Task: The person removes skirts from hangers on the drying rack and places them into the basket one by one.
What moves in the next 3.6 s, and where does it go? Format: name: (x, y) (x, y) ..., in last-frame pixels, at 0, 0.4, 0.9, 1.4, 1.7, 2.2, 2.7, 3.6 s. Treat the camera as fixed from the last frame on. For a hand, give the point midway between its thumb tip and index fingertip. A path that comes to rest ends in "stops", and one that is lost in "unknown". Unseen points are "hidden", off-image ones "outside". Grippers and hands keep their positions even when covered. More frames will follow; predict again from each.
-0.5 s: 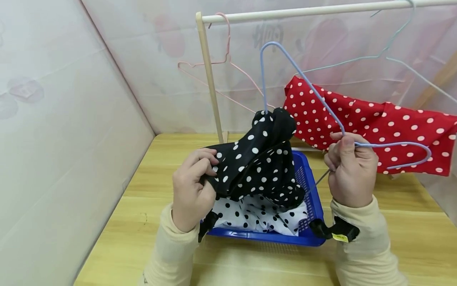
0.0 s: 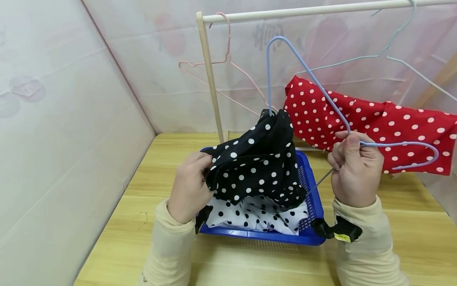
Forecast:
lavender-blue wire hanger: (348, 130) (349, 129) (319, 120) (284, 129) (282, 136) (298, 130) (310, 117) (328, 107)
left hand: (210, 173) (214, 178) (203, 159) (246, 193) (243, 175) (249, 173) (250, 177) (214, 176)
right hand: (350, 133) (350, 133) (322, 125) (284, 134) (284, 146) (298, 140) (310, 126) (327, 114)

